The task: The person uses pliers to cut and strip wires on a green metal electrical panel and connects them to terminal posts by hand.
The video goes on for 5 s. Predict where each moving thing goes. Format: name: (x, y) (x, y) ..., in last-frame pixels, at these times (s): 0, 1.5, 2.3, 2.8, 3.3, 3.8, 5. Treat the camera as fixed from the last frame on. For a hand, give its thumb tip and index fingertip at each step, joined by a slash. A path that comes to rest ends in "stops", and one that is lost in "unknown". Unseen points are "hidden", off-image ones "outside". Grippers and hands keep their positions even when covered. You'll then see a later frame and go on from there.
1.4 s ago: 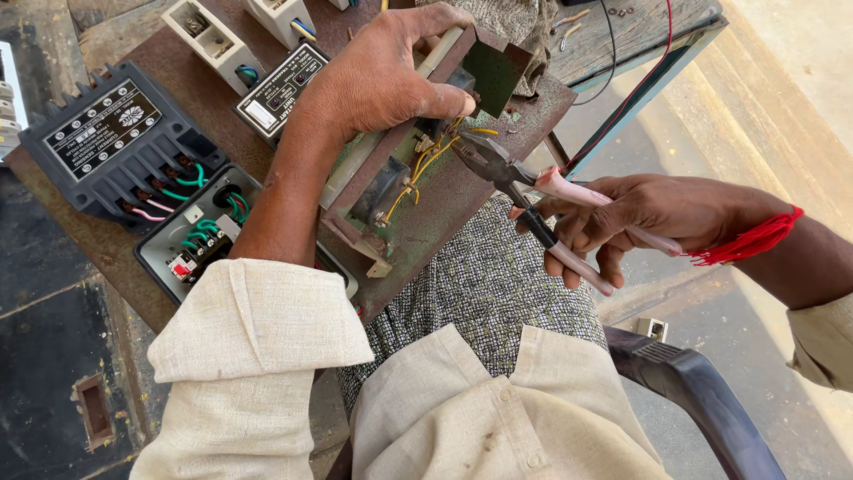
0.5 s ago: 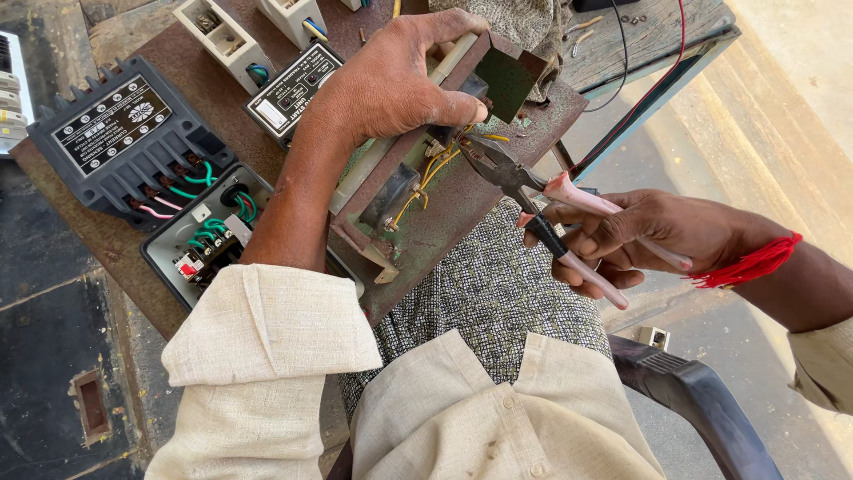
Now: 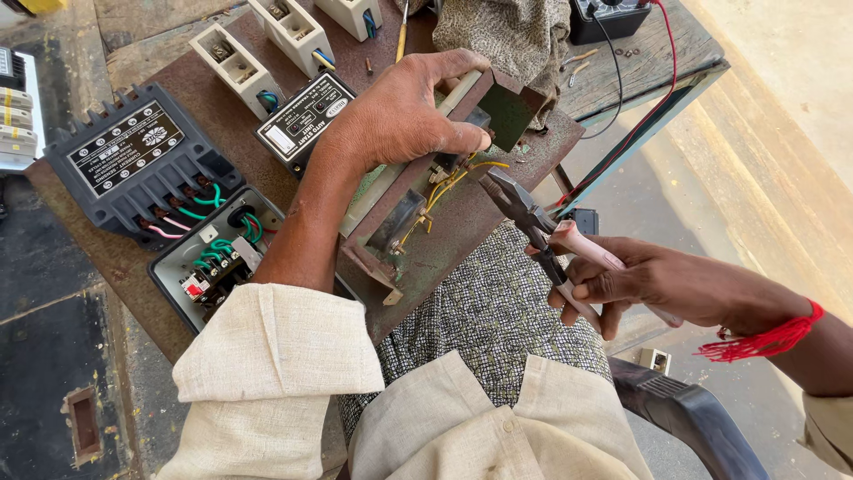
pink-handled pliers: (549, 240) (535, 234) (537, 231) (529, 214) (529, 233) (532, 228) (508, 222)
left hand: (478, 150)/(489, 64) (471, 150)/(480, 64) (474, 146)/(481, 61) (473, 154)/(481, 73) (471, 151)/(471, 71) (466, 149)/(467, 66) (464, 135)/(453, 63)
right hand: (565, 283)/(539, 253) (571, 271)/(531, 254) (569, 275)/(537, 253) (555, 261)/(542, 205) (565, 277)/(534, 256) (558, 273)/(531, 227) (541, 266)/(535, 224)

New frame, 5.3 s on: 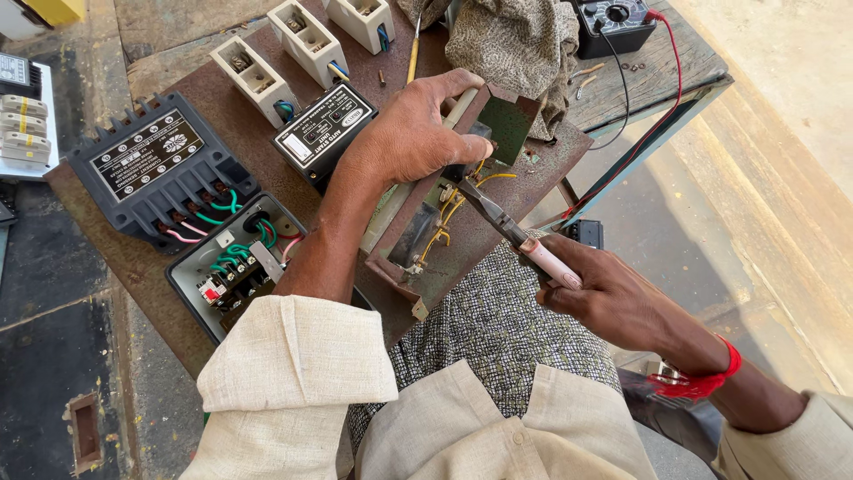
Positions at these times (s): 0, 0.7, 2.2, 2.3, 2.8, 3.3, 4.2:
pink-handled pliers: (520, 241) (513, 244) (550, 225) (549, 223) (534, 253) (624, 148) (590, 99)
left hand: (482, 156)/(479, 83) (480, 155)/(477, 80) (478, 155)/(471, 85) (475, 155)/(472, 92) (480, 158)/(470, 81) (476, 149)/(460, 85) (472, 149)/(463, 91)
right hand: (539, 295)/(515, 250) (545, 305)/(529, 274) (579, 269)/(573, 209) (573, 261)/(579, 200) (568, 287)/(511, 283) (615, 175)/(607, 172) (576, 98)/(591, 65)

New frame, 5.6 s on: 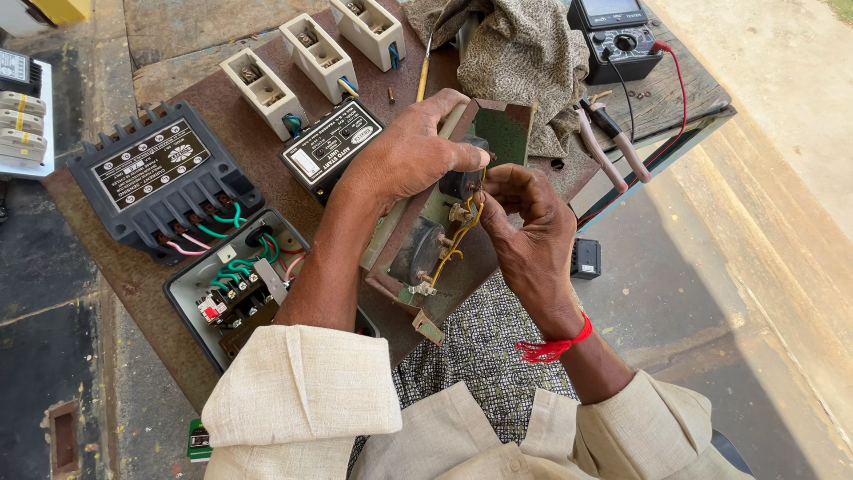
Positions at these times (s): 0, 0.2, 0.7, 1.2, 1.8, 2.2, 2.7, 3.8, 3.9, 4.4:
left hand: (481, 165)/(471, 108) (481, 166)/(472, 108) (485, 163)/(471, 106) (484, 164)/(470, 105) (486, 166)/(474, 109) (487, 167)/(475, 107) (491, 165)/(477, 103) (505, 153)/(485, 118) (508, 151)/(485, 108) (503, 151)/(481, 114)
right hand: (479, 198)/(489, 176) (479, 199)/(483, 182) (479, 199)/(484, 183) (477, 201)/(484, 182) (480, 202)/(486, 185) (478, 197)/(485, 187) (481, 200)/(492, 196) (481, 180)/(495, 195) (480, 178)/(496, 205) (482, 187)/(495, 195)

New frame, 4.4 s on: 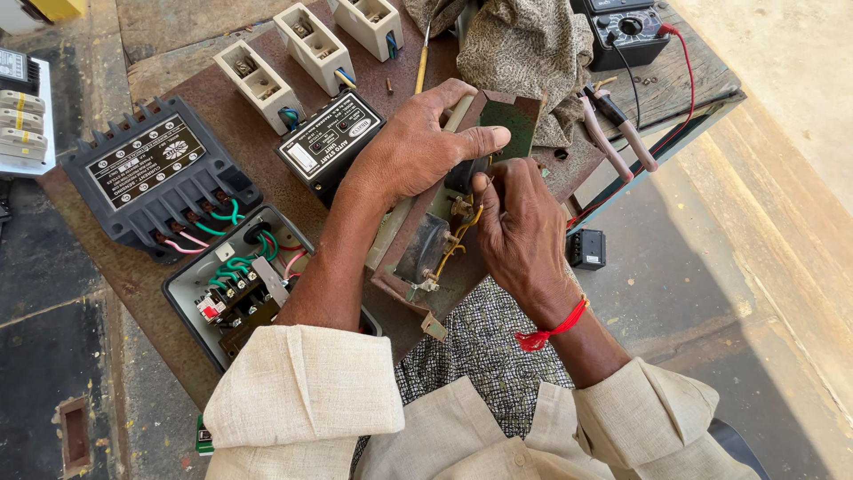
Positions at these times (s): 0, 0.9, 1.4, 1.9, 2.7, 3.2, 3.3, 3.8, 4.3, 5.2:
yellow wire: (477, 211) (472, 206) (480, 207) (470, 205) (472, 207) (476, 207) (476, 208) (484, 203) (491, 197) (490, 193)
right hand: (481, 180)/(494, 187) (477, 169)/(492, 200) (481, 180)/(490, 177) (479, 162)/(492, 187) (482, 172)/(492, 200) (478, 174)/(493, 189) (476, 172)/(496, 200) (480, 175)/(486, 175) (509, 145)/(519, 154) (511, 144)/(511, 144)

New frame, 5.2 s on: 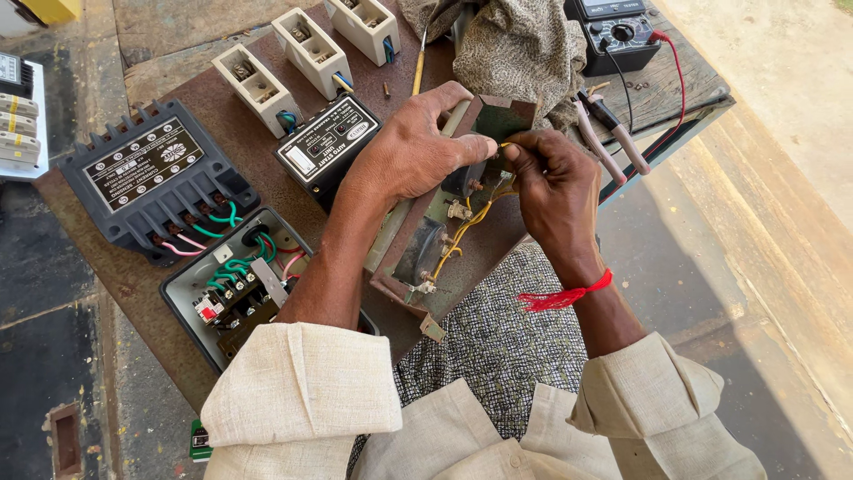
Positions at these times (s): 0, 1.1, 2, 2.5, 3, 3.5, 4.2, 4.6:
green metal electrical panel: (445, 211) (443, 212) (447, 177) stops
pink-handled pliers: (606, 132) (606, 132) (601, 110) (581, 176) (540, 211) (534, 222) (524, 215) (523, 218)
yellow wire: (490, 197) (506, 194) (506, 124) (499, 108) (492, 108) (503, 115) (509, 133) (508, 132)
left hand: (487, 152)/(478, 115) (487, 148)/(460, 100) (442, 94)/(447, 86) (431, 84)/(434, 74) (430, 82)/(431, 75) (434, 81)/(434, 78) (446, 89)/(449, 81) (445, 90)/(448, 80)
right hand: (511, 149)/(510, 149) (552, 187)/(545, 181) (619, 165)/(624, 156) (558, 229)/(549, 203) (570, 243)/(572, 185) (550, 261)/(544, 239) (561, 248)/(552, 198) (558, 254)/(554, 207)

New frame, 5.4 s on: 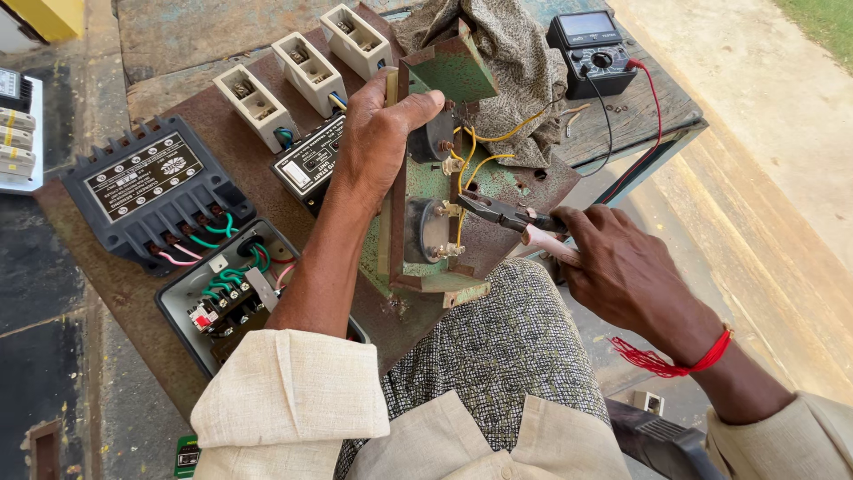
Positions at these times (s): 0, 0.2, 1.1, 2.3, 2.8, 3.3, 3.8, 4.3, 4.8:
green metal electrical panel: (437, 180) (438, 184) (434, 171) (441, 179) (441, 191) (448, 189) (457, 198) (458, 193) (460, 191)
pink-handled pliers: (528, 227) (528, 226) (554, 231) (547, 180) (569, 187) (584, 172) (584, 147) (573, 133) (566, 136)
yellow wire: (496, 139) (495, 141) (516, 107) (547, 105) (564, 117) (564, 116) (561, 73) (507, 69) (505, 66)
left hand: (434, 99)/(437, 88) (435, 100)/(440, 87) (424, 94)/(428, 63) (412, 93)/(422, 54) (406, 102)/(424, 57) (406, 94)/(421, 60) (408, 103)/(419, 107) (407, 98)/(424, 98) (406, 97)/(425, 93)
right hand: (554, 257)/(557, 219) (554, 260)/(569, 224) (580, 275)/(552, 249) (540, 216)/(535, 218) (577, 228)/(567, 216) (594, 199)/(610, 148) (585, 181)/(619, 103) (581, 159)/(624, 89) (583, 154)/(613, 100)

